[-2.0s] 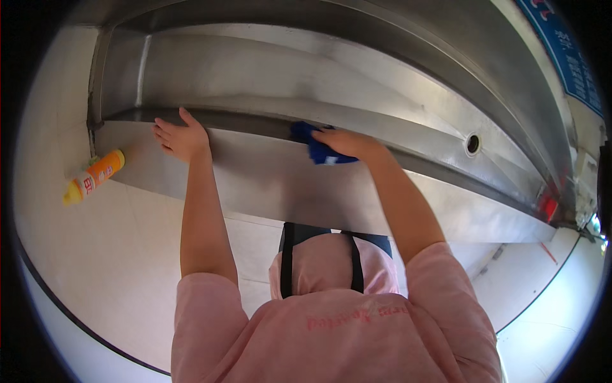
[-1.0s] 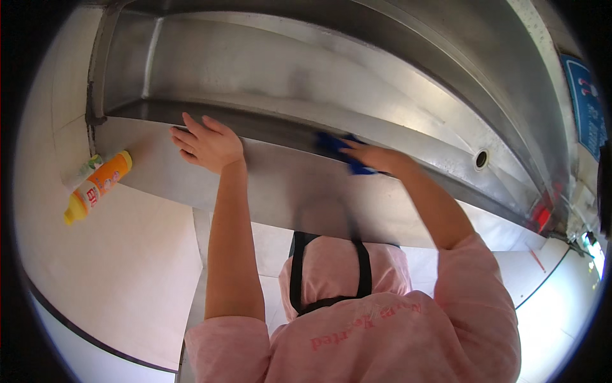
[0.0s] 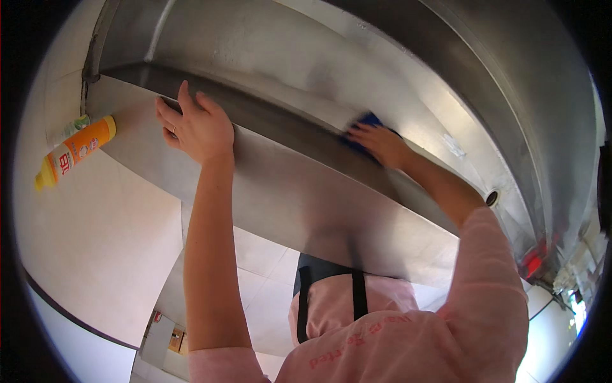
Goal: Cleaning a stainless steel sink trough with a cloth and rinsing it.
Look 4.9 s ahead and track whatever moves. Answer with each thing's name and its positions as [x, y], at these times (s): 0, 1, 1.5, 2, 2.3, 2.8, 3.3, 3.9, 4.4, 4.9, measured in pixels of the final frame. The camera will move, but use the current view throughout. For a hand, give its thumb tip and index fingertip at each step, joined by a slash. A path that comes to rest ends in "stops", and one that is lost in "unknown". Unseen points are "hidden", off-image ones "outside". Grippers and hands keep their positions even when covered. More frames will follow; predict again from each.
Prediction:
blue cleaning cloth: [365, 134] [376, 171] [207, 108] [212, 79] [338, 114] [199, 20] [217, 117] [305, 134] [198, 86] [240, 24]
left hand: [198, 94]/[182, 82] [215, 110]/[189, 93] [133, 105]/[110, 93] [141, 102]/[128, 84] stops
right hand: [371, 150]/[349, 136] [377, 172]/[372, 162] [201, 102]/[204, 100] [226, 86]/[212, 79] [352, 124]/[330, 115] [207, 28]/[202, 17] [221, 115]/[213, 116] [305, 131]/[297, 123] [203, 85]/[190, 79] [239, 9]/outside

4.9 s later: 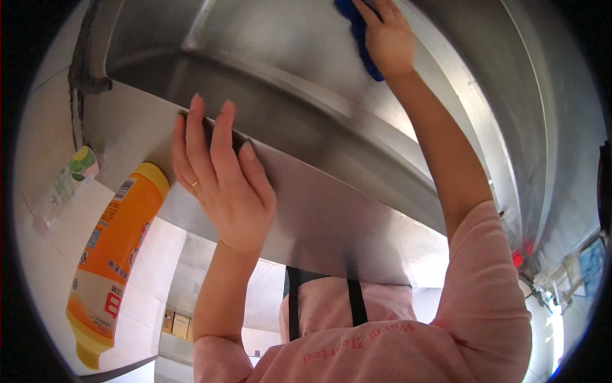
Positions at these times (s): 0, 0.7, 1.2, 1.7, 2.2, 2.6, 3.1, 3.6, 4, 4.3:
blue cleaning cloth: [361, 34] [451, 164] [372, 5] [409, 108] outside [325, 68] [463, 162] [425, 40] [495, 157] [494, 164]
left hand: [243, 145]/[232, 109] [239, 149]/[232, 105] [235, 156]/[222, 111] [236, 151]/[228, 111] [253, 151]/[244, 114] [251, 141]/[241, 103] [226, 109]/[200, 78] [203, 104]/[186, 74] [178, 110]/[168, 78] [194, 111]/[180, 77]
right hand: [364, 13]/outside [460, 182]/[452, 164] [341, 7]/outside [404, 130]/[389, 110] outside [319, 95]/[291, 79] [456, 174]/[454, 156] [406, 42]/[404, 18] [488, 155]/[500, 143] [485, 159]/[501, 153]

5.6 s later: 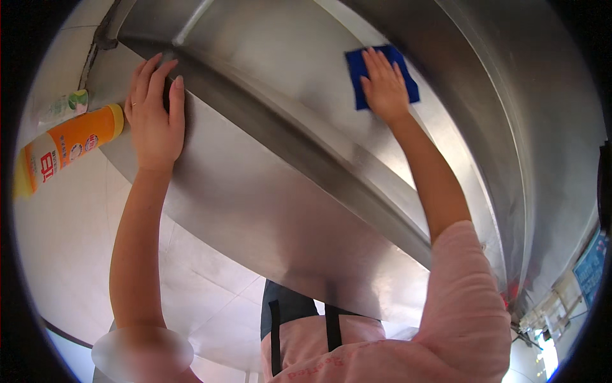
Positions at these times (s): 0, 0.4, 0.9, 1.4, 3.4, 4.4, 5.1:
blue cleaning cloth: [381, 77] [420, 158] [395, 92] [406, 194] [464, 341] [462, 342] [501, 277]
left hand: [176, 81]/[172, 61] [172, 81]/[168, 62] [168, 79]/[162, 63] [163, 73]/[162, 57] [241, 227]/[235, 215] [451, 338]/[463, 329] [512, 277]/[511, 273]
right hand: [364, 78]/[367, 53] [413, 166]/[418, 142] [377, 92]/[380, 66] [404, 209]/[386, 192] [474, 342]/[480, 341] [451, 347]/[469, 340] [536, 302]/[543, 294]

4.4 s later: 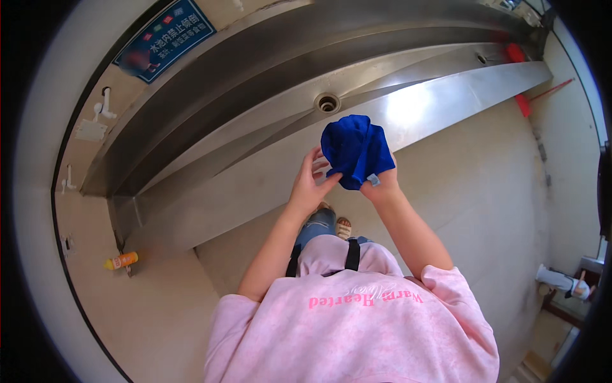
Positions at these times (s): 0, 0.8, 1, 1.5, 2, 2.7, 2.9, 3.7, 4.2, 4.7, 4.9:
blue cleaning cloth: [356, 150] [253, 115] [244, 91] [282, 41] [254, 54] [257, 52] [254, 53] [264, 44] [254, 41] [266, 35] [274, 39]
left hand: [334, 173]/[325, 153] [261, 96]/[262, 97] [250, 64]/[251, 68] [259, 27]/[262, 29] [256, 27]/[256, 28] [261, 26]/[260, 24] [258, 31]/[257, 31] [252, 42]/[252, 41] [250, 22]/[256, 23] [260, 44]/[281, 50] [271, 56]/[291, 63]
right hand: [357, 173]/[359, 136] [287, 34]/[293, 21] outside [261, 2]/outside [263, 27]/[263, 29] [258, 27]/[259, 30] [256, 33]/[257, 36] [275, 20]/[275, 25] [257, 33]/[254, 32] [265, 18]/[262, 17] [271, 16]/[269, 15]

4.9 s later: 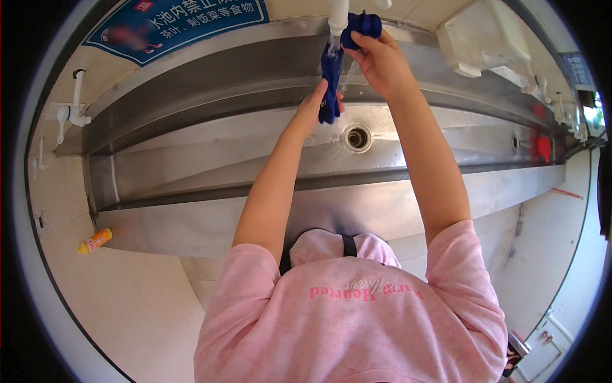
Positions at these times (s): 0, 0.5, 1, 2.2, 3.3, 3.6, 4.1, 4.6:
blue cleaning cloth: [338, 62] [331, 64] [312, 67] [333, 123] [342, 127] [353, 116] [355, 130] [334, 100]
left hand: [321, 78]/[340, 94] [328, 48]/[335, 47] [315, 49]/[313, 50] [325, 105]/[333, 113] [354, 132]/[345, 131] [352, 112]/[369, 126] [368, 137]/[364, 138] [347, 111]/[337, 110]
right hand: [355, 35]/[352, 28] [382, 38]/[378, 26] [344, 23]/[357, 24] [343, 111]/[336, 100] [335, 109]/[327, 102] [363, 102]/[349, 81] [341, 112]/[320, 96] [353, 90]/[342, 73]

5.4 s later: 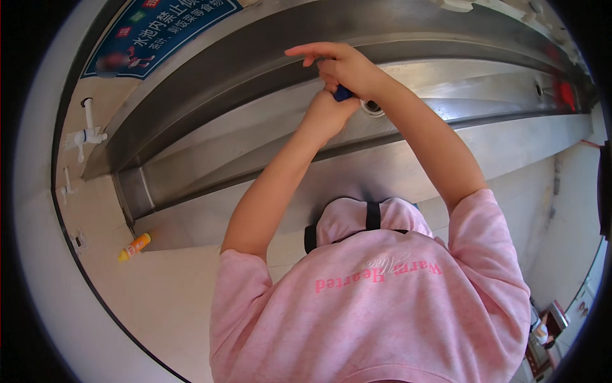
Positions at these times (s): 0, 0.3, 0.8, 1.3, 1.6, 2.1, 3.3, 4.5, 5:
blue cleaning cloth: [341, 93] [342, 89] [343, 84] [344, 78] [351, 93] hidden [374, 123] [471, 166] [474, 154]
left hand: [362, 99]/[352, 104] [356, 94]/[342, 94] [356, 86]/[345, 84] [334, 64]/[359, 78] [352, 84]/[359, 95] [355, 97]/[345, 94] [378, 144]/[362, 128] [476, 171]/[476, 153] [456, 157]/[450, 142]
right hand: [325, 74]/[292, 55] [334, 62]/[310, 48] [354, 53]/[349, 34] [347, 44]/[321, 32] [328, 53]/[302, 25] [332, 61]/[307, 48] [387, 121]/[382, 114] [485, 158]/[480, 135] [487, 143]/[478, 134]

